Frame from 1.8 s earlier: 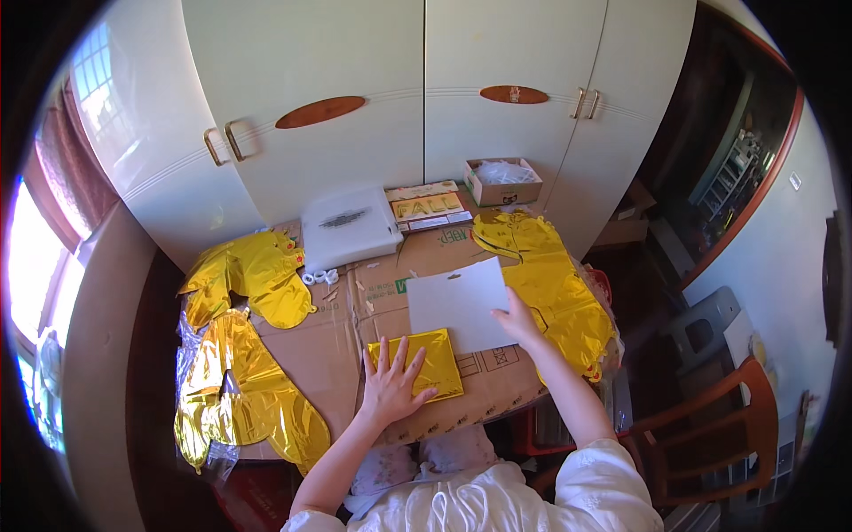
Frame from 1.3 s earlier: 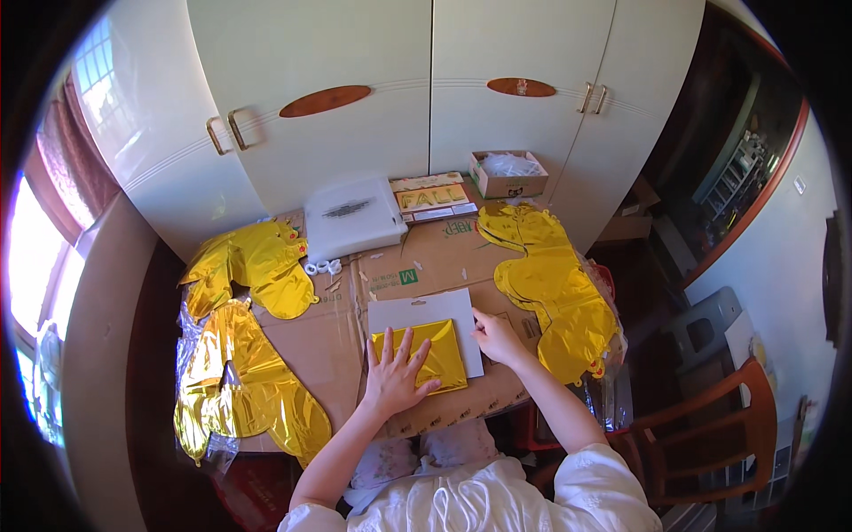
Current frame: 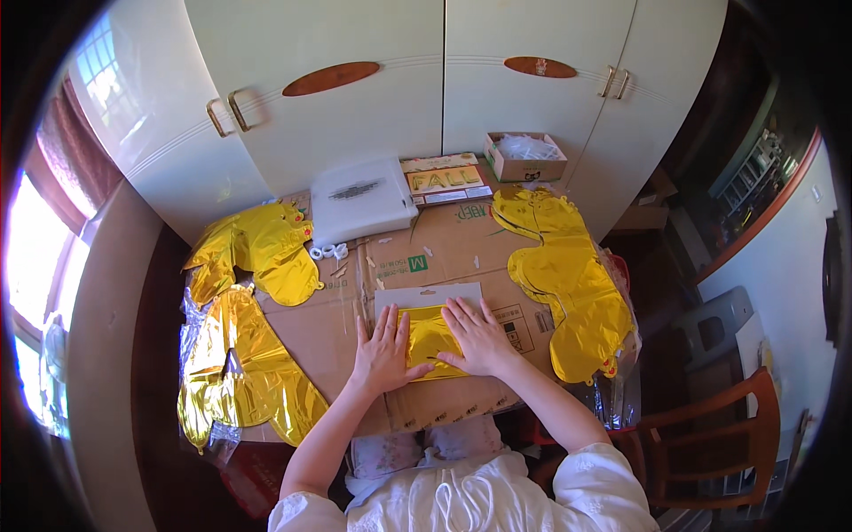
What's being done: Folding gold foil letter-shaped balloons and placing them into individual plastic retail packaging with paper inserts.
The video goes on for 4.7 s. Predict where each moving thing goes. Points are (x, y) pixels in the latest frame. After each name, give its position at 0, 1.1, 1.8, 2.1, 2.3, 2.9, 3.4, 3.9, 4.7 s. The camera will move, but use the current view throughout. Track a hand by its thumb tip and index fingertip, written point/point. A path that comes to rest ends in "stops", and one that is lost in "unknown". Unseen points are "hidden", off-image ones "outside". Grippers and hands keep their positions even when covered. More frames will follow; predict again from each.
white paper insert card: (430, 327) (433, 331) (433, 331) (432, 346) (429, 359) (425, 367) (426, 365) (426, 366) (427, 396)
folded gold foil balloon: (430, 342) (431, 342) (431, 342) (429, 359) (428, 371) (426, 378) (426, 375) (426, 376) (430, 405)
left hand: (431, 365)/(402, 313) (396, 392)/(383, 353) (393, 395)/(388, 366) (393, 414)/(387, 387) (402, 450)/(392, 433) (412, 426)/(394, 399) (428, 400)/(395, 355) (409, 420)/(384, 393) (442, 431)/(447, 421)
right hand: (440, 356)/(448, 306) (378, 241)/(375, 216) (381, 228)/(389, 211) (434, 312)/(429, 292) (442, 338)/(437, 312) (434, 403)/(427, 352) (434, 402)/(427, 352) (439, 409)/(432, 348) (439, 342)/(431, 317)

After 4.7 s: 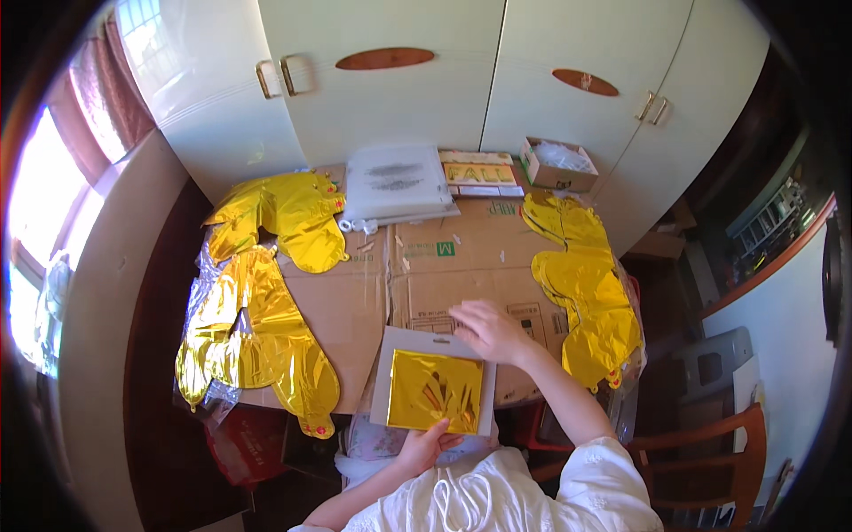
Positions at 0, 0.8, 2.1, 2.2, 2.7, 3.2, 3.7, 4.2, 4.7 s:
white paper insert card: (434, 382) (365, 354) (369, 382) (374, 386) (382, 387) (413, 386) (422, 387) (418, 380) (419, 368)
folded gold foil balloon: (435, 391) (367, 365) (370, 393) (374, 396) (383, 397) (412, 397) (422, 395) (420, 388) (418, 375)
clear plastic bag with warning text: (397, 185) (393, 186) (461, 295) (464, 296) (466, 301) (458, 301) (450, 303) (441, 315) (431, 336)
left hand: (444, 419)/(450, 410) (380, 396)/(382, 383) (381, 423)/(380, 408) (385, 426)/(384, 411) (395, 427)/(395, 414) (420, 428)/(423, 416) (429, 425)/(433, 414) (429, 420)/(434, 409) (427, 404)/(431, 393)
right hand: (456, 328)/(451, 303) (422, 210)/(427, 211) (452, 349)/(457, 329) (458, 348)/(462, 327) (466, 347)/(463, 332) (453, 346)/(456, 344) (440, 346)/(442, 343) (439, 357)/(439, 353) (433, 368)/(433, 366)

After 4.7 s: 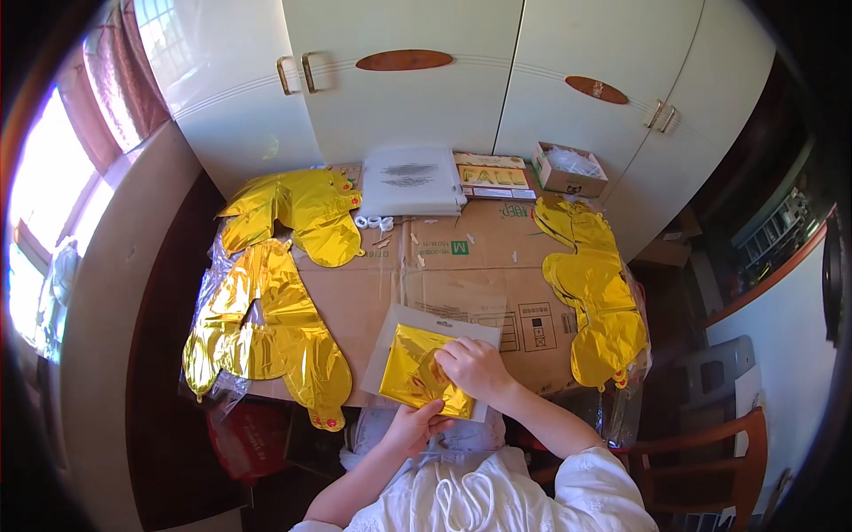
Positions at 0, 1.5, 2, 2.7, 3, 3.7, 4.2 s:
white paper insert card: (431, 364) (444, 322) (427, 306) (442, 324) (449, 331) (458, 326) (460, 326)
folded gold foil balloon: (430, 371) (440, 326) (424, 315) (440, 326) (447, 336) (457, 334) (459, 331)
clear plastic bag with warning text: (446, 331) (443, 314) (427, 303) (442, 321) (449, 330) (458, 326) (460, 326)
left hand: (438, 400)/(442, 390) (431, 369)/(440, 370) (425, 359)/(436, 360) (429, 359)/(441, 360) (449, 377)/(458, 381) (416, 373)/(413, 360) (414, 367)/(410, 346)
right hand: (446, 364)/(447, 361) (434, 375)/(435, 372) (455, 393)/(467, 358) (457, 383)/(457, 368) (489, 381)/(505, 355) (497, 372)/(502, 355) (498, 371)/(507, 344)

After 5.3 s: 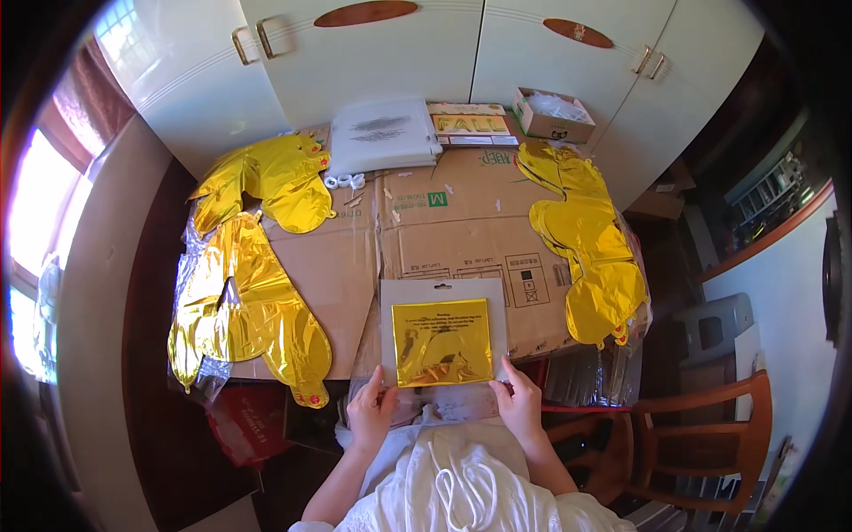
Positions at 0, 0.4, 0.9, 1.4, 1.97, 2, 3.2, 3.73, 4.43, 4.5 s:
white paper insert card: (443, 334) (443, 331) (437, 294) (440, 292) (439, 289) (438, 289) (439, 290) (436, 280) stops
folded gold foil balloon: (443, 342) (442, 338) (435, 300) (440, 298) (439, 296) (437, 296) (439, 295) (434, 281) stops
clear plastic bag with warning text: (443, 334) (443, 331) (437, 294) (440, 292) (439, 289) (438, 289) (439, 290) (436, 280) stops
small white ribbon roll: (357, 181) (357, 181) (357, 181) (357, 181) (357, 181) (357, 181) (351, 216) (427, 323) hidden hidden
left hand: (392, 390)/(381, 368) (391, 386)/(382, 371) (384, 347)/(377, 338) (408, 346)/(404, 332) (399, 346)/(399, 337) (399, 346)/(398, 338) (371, 232)/(367, 229) (421, 327)/(419, 321) (458, 355)/(429, 318) (461, 354)/(430, 315)
right hand: (492, 381)/(505, 355) (490, 380)/(502, 358) (487, 346)/(498, 323) (456, 341)/(453, 317) (457, 336)/(450, 319) (457, 336)/(448, 320) (454, 330)/(446, 317) (444, 317)/(440, 309) stops

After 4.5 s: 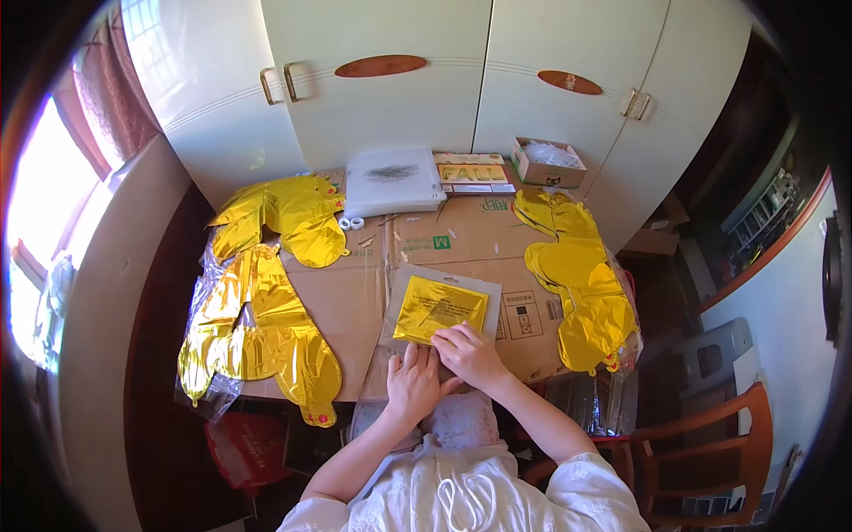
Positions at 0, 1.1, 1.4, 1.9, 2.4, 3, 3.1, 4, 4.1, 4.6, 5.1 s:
left hand: (462, 383)/(433, 346) (431, 327)/(429, 296) (407, 330)/(404, 307) (412, 381)/(411, 361) (439, 383)/(422, 358) (449, 381)/(420, 363) (453, 382)/(422, 367) (443, 396)/(411, 359) (444, 393)/(410, 359) (457, 388)/(429, 371) (433, 391)/(420, 362)
right hand: (443, 353)/(437, 340) (447, 351)/(445, 329) (442, 351)/(445, 313) (442, 361)/(431, 335) (444, 356)/(431, 335) (442, 355)/(430, 336) (442, 356)/(431, 337) (441, 357)/(429, 337) (441, 358)/(429, 338) (440, 363)/(428, 339) (438, 374)/(430, 343)

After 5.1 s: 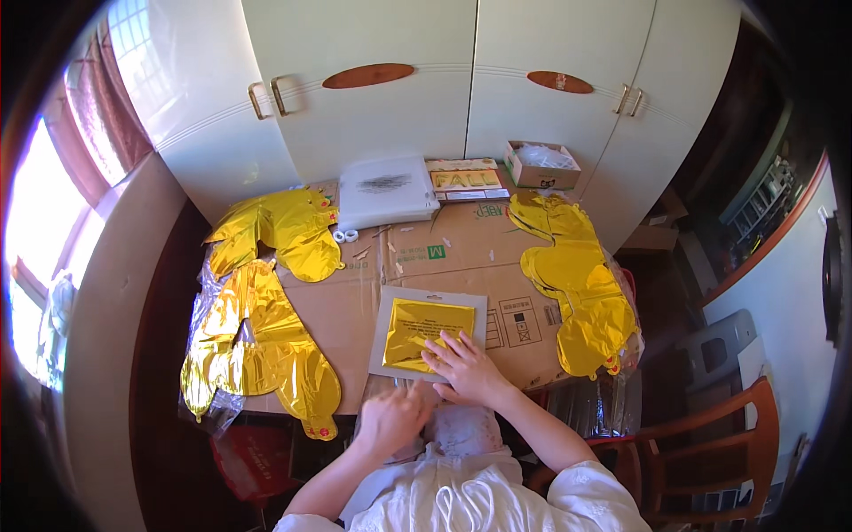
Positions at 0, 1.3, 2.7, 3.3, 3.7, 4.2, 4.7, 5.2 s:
thin translucent straw: hidden hidden hidden (489, 233) (433, 273) (394, 397) (384, 385) hidden
left hand: (431, 402)/(417, 374) (440, 341)/(438, 307) (476, 212)/(476, 210) (469, 238)/(470, 237) (421, 295)/(418, 278) (395, 407)/(379, 419) (387, 387)/(374, 394) (386, 386)/(376, 390)
right hand: (437, 384)/(426, 353) (443, 359)/(456, 306) unknown

